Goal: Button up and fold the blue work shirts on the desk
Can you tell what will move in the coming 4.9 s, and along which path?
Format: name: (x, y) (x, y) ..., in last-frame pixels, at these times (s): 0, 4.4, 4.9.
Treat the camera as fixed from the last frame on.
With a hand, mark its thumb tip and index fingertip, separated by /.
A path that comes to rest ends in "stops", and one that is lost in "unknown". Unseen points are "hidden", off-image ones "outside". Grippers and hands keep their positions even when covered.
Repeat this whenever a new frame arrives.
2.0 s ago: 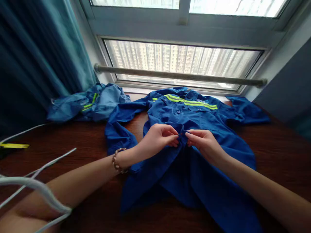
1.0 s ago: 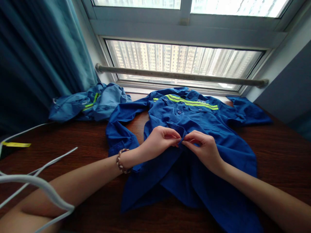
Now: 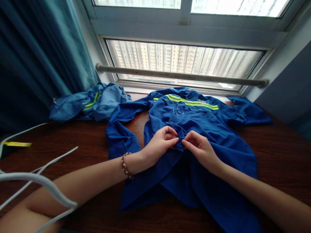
dark blue work shirt: (190, 139) (191, 151) (193, 149)
left hand: (182, 140)/(176, 135) (161, 107)/(158, 106) (161, 107)/(158, 106)

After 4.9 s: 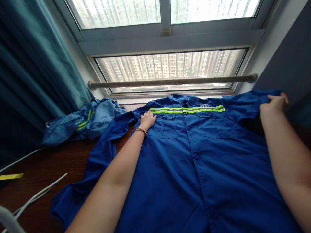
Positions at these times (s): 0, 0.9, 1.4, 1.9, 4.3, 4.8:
left hand: (156, 115)/(154, 114) (170, 117)/(170, 114) (153, 105)/(153, 101) (152, 108)/(149, 111) (115, 107)/(109, 107) (97, 93)/(69, 89)
right hand: (276, 89)/(282, 80) (201, 112)/(207, 107) (209, 107)/(207, 108) (230, 100)/(227, 101) (210, 113)/(213, 110) (210, 113)/(213, 110)

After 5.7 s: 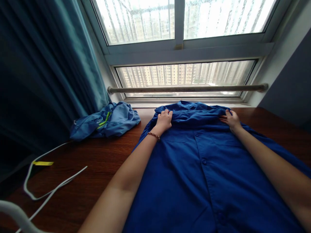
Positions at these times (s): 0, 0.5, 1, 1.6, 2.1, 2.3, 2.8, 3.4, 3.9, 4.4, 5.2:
left hand: (168, 120)/(172, 114) (174, 123)/(176, 121) (180, 126)/(172, 127) (164, 117)/(162, 115) (164, 119)/(167, 117) (167, 120)/(173, 117) (160, 115)/(157, 115) (162, 112)/(160, 109) (172, 117)/(167, 114) (167, 116)/(163, 113) (160, 112)/(159, 112)
right hand: (226, 110)/(228, 110) (224, 109)/(225, 108) (234, 110)/(230, 118) (246, 106)/(243, 108) unknown

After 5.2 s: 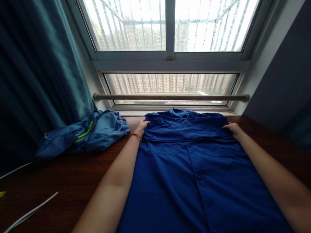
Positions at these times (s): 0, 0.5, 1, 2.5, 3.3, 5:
dark blue work shirt: (194, 170) (189, 154) hidden (195, 181) (196, 183) hidden
left hand: (152, 121)/(151, 121) (147, 105)/(147, 102) unknown
right hand: (221, 126)/(222, 125) (217, 105)/(220, 104) unknown

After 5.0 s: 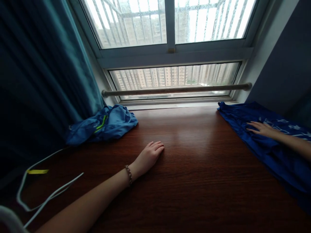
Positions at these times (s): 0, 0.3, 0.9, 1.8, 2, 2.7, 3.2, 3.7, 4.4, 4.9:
light blue work shirt: (104, 125) (104, 125) (105, 124) (183, 166) (172, 164) (180, 159) (177, 138) (180, 138) (175, 131) (178, 133)
left hand: (159, 152)/(166, 148) (159, 153)/(165, 149) (124, 131)/(114, 125) (170, 164)/(174, 162) (160, 145)/(160, 142) (148, 140)/(144, 129) (141, 120)/(138, 114) (173, 165)/(177, 152) (164, 146)/(163, 140) (166, 139)/(172, 137)

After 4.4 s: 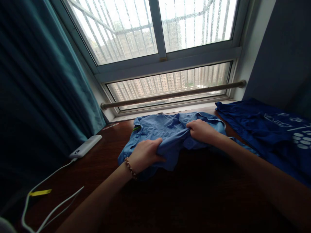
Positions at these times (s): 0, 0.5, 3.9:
light blue work shirt: (173, 137) (176, 139) (181, 161)
left hand: (162, 154)/(160, 148) (164, 147)/(170, 144) (107, 119)/(111, 122)
right hand: (194, 131)/(191, 134) (193, 128)/(193, 128) (167, 172)/(164, 161)

